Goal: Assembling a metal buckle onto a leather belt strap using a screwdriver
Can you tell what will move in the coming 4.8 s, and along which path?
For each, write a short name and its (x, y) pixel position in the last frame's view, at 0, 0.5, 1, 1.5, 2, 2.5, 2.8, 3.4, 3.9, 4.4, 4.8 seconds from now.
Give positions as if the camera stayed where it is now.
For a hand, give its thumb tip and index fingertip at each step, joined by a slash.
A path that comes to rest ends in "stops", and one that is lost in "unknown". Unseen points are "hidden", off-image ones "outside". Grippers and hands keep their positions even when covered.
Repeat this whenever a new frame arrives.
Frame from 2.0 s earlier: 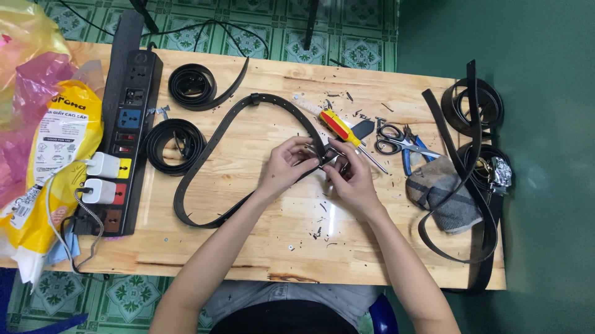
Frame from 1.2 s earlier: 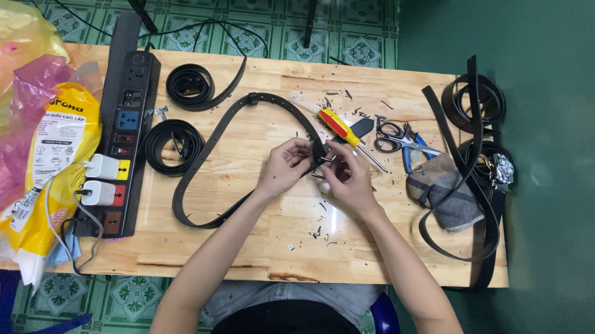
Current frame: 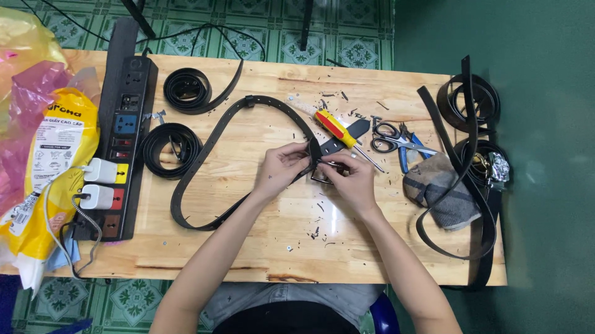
silver metal belt buckle: (324, 173) (324, 173) (325, 172) (325, 160) (323, 160) (323, 162) (325, 165) (334, 163) (332, 163) (328, 160) (327, 161)
left hand: (312, 161)/(311, 145) (314, 163)/(312, 142) (316, 166)/(314, 140) (304, 153)/(301, 138) (305, 153)/(301, 133) (304, 152)/(302, 133) (306, 155)/(307, 134) (315, 166)/(313, 135) (315, 168)/(313, 137) (310, 155)/(310, 132) (314, 159)/(309, 133)
right hand: (318, 164)/(321, 158) (319, 163)/(319, 158) (324, 162)/(325, 160) (335, 155)/(335, 142) (332, 156)/(332, 147) (330, 156)/(328, 149) (335, 156)/(333, 149) (322, 166)/(337, 134) (321, 169)/(340, 131) (317, 167)/(329, 142) (327, 158)/(325, 161)

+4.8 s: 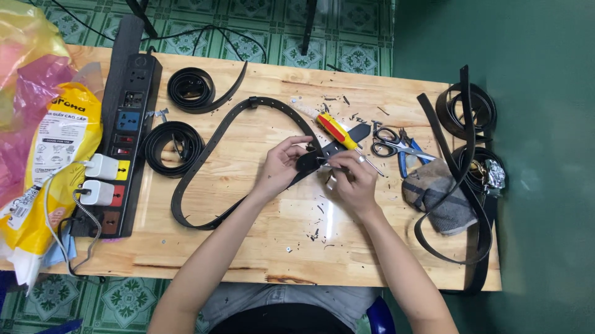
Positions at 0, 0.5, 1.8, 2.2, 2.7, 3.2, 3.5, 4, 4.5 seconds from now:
left hand: (316, 162)/(313, 137) (315, 159)/(312, 146) (313, 161)/(308, 141) (312, 157)/(311, 145) (321, 183)/(315, 139) (320, 173)/(317, 153) (317, 164)/(311, 149) stops
right hand: (330, 161)/(327, 164) (333, 161)/(328, 162) (333, 162)/(325, 160) (337, 161)/(328, 159) (330, 163)/(324, 158) (329, 166)/(325, 159) (327, 165)/(326, 155) (319, 168)/(332, 145) (326, 158)/(347, 136)

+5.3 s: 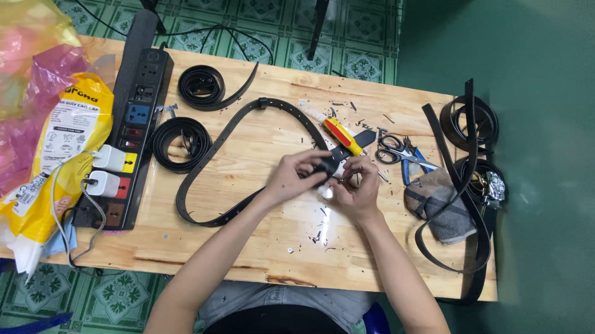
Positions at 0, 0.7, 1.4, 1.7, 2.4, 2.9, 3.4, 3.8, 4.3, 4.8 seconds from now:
silver metal belt buckle: (346, 173) (354, 168) (347, 168) (347, 168) (346, 168) (345, 169) (344, 170) (345, 172) (337, 179) (336, 183)
left hand: (326, 178)/(331, 152) (324, 188)/(329, 170) (324, 186)/(327, 166) (325, 186)/(328, 168) (323, 187)/(328, 170) (322, 186)/(328, 169) (322, 184)/(325, 165) (324, 184)/(325, 164) (325, 185)/(326, 153) (324, 181)/(325, 149)
right hand: (330, 179)/(354, 167) (337, 166)/(359, 158) (335, 173)/(339, 167) (333, 172)/(337, 166) (331, 172)/(335, 167) (331, 175)/(334, 170) (328, 173)/(328, 167) (337, 175)/(329, 165) (323, 187)/(327, 160) (317, 190)/(322, 161)

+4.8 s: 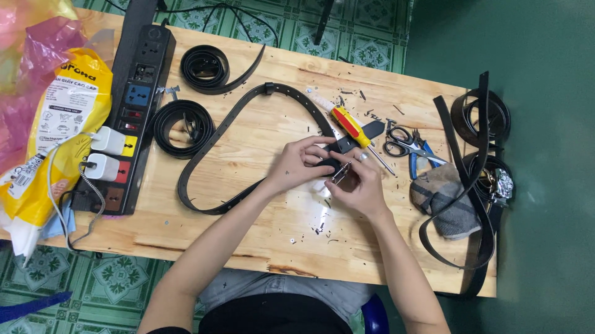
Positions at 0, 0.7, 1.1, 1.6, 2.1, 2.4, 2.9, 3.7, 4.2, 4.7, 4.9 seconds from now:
left hand: (330, 171)/(333, 139) (332, 171)/(334, 141) (331, 169)/(332, 139) (329, 171)/(333, 142) (328, 169)/(332, 138) (330, 162)/(329, 131) (328, 155)/(336, 139) (331, 166)/(328, 123) (324, 155)/(333, 134) (330, 166)/(332, 126) (328, 161)/(330, 129)
right hand: (324, 181)/(331, 151) (328, 173)/(336, 147) (324, 176)/(333, 150) (328, 171)/(335, 149) (325, 172)/(335, 144) (321, 178)/(335, 144) (325, 177)/(335, 143) (325, 182)/(330, 147) (328, 163)/(330, 156) stops

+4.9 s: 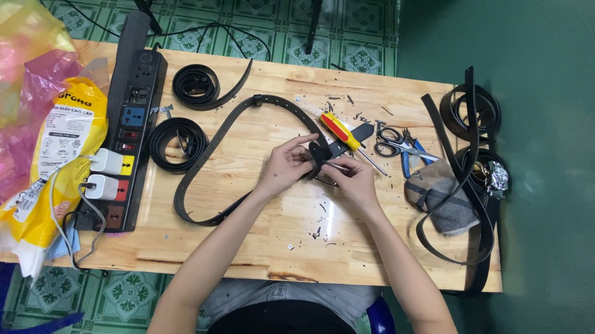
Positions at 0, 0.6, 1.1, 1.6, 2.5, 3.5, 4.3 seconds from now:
silver metal belt buckle: (329, 174) (326, 176) (326, 176) (328, 175) (305, 145) (304, 148) (311, 154)
left hand: (317, 166)/(317, 134) (317, 161)/(313, 132) (318, 164)/(315, 134) (319, 168)/(316, 132) (297, 143)/(287, 124) (311, 156)/(309, 135) (316, 155)/(319, 144)
right hand: (320, 167)/(323, 160) (326, 164)/(325, 159) (326, 166)/(324, 160) (326, 164)/(322, 161) (316, 177)/(321, 152) (322, 169)/(338, 158) (347, 156)/(347, 150)

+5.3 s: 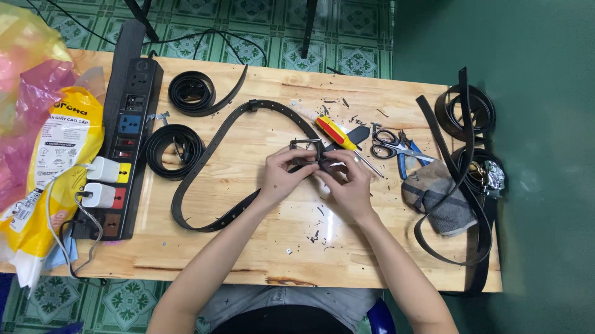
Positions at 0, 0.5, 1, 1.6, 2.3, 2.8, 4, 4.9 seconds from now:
silver metal belt buckle: (304, 149) (299, 148) (291, 144) (299, 153) (297, 151) (301, 156) (303, 164) (304, 169)
left hand: (318, 166)/(315, 152) (314, 162)/(311, 149) (308, 155)/(299, 143) (317, 167)/(314, 160) (316, 163)/(311, 152) (314, 162)/(300, 127) (315, 162)/(316, 153) (316, 166)/(316, 153)
right hand: (316, 171)/(326, 153) (325, 162)/(333, 149) (331, 160)/(340, 145) (331, 161)/(336, 149) (324, 164)/(331, 148) (333, 161)/(336, 146) (329, 162)/(331, 147) (319, 168)/(320, 166)

